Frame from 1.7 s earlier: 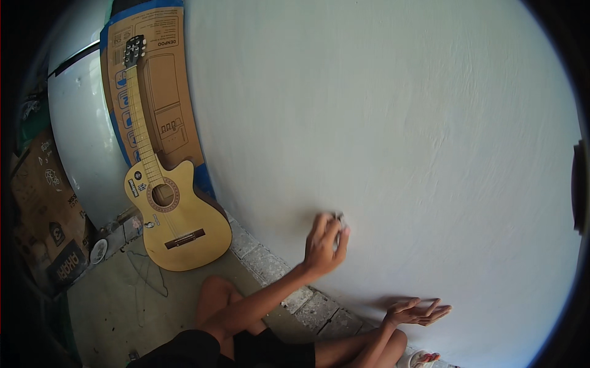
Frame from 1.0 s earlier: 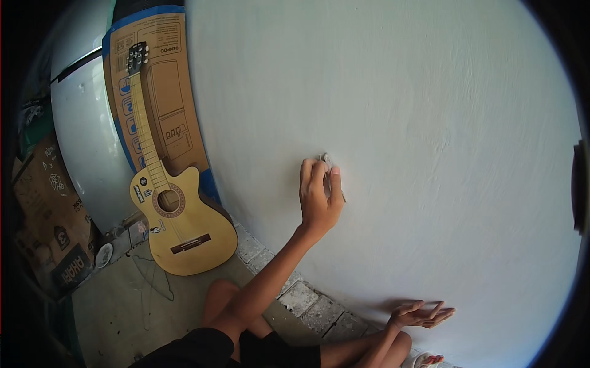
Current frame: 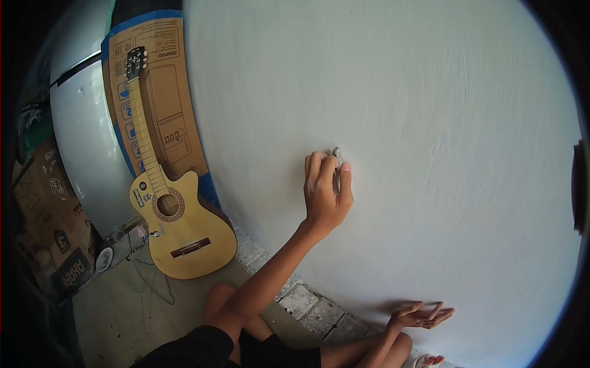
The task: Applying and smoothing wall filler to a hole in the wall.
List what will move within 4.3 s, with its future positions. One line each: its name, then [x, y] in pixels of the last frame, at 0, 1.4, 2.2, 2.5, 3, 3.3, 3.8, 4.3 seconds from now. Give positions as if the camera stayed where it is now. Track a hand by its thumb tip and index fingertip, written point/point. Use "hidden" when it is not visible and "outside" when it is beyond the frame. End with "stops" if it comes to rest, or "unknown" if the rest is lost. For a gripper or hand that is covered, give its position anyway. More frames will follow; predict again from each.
small folded piece of sandpaper: [336, 158] [358, 189] [358, 205] [367, 182] [363, 206] [358, 221] [366, 188] [359, 171]
left hand: [348, 166]/[340, 172] [366, 199]/[359, 199] [365, 213]/[359, 215] [375, 196]/[366, 201] [368, 215]/[361, 217] [365, 225]/[359, 225] [372, 201]/[364, 204] [369, 187]/[361, 192]

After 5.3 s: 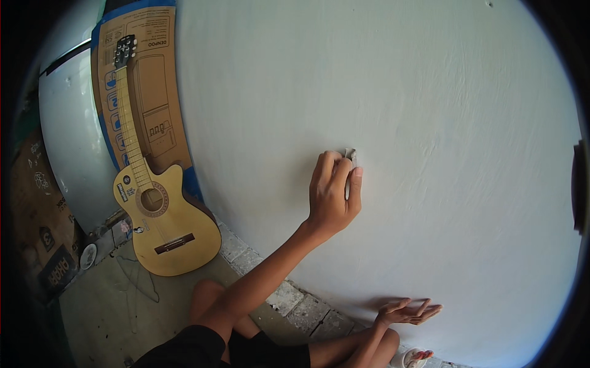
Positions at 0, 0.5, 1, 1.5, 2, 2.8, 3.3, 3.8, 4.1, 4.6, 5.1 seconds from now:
small folded piece of sandpaper: [349, 158] [319, 154] [312, 143] [311, 171] [315, 234] [315, 229] [336, 228] [345, 262] [349, 273] stops
left hand: [361, 179]/[352, 184] [332, 170]/[326, 174] [321, 157]/[315, 161] [319, 181]/[313, 186] [323, 240]/[318, 242] [322, 237]/[317, 239] [343, 239]/[337, 242] [349, 271]/[344, 274] [350, 283]/[346, 285] stops

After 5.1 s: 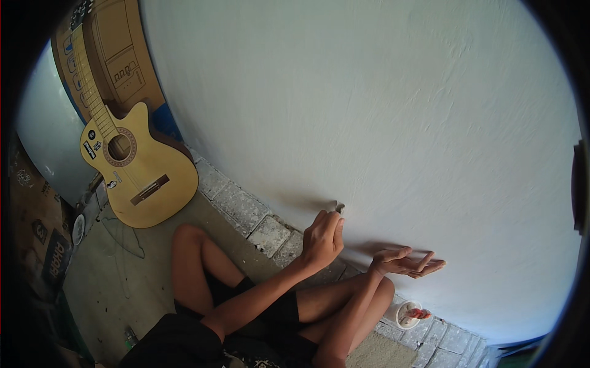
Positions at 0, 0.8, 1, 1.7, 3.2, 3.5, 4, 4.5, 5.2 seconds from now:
small folded piece of sandpaper: [338, 208] [345, 212] [346, 213] [347, 214] [343, 210] [340, 208] [338, 207] [280, 111] [314, 192]
left hand: [342, 221]/[338, 225] [343, 221]/[339, 225] [343, 220]/[339, 223] [343, 222]/[339, 225] [347, 221]/[342, 229] [347, 219]/[341, 228] [345, 220]/[341, 228] [304, 127]/[299, 125] [306, 199]/[304, 194]

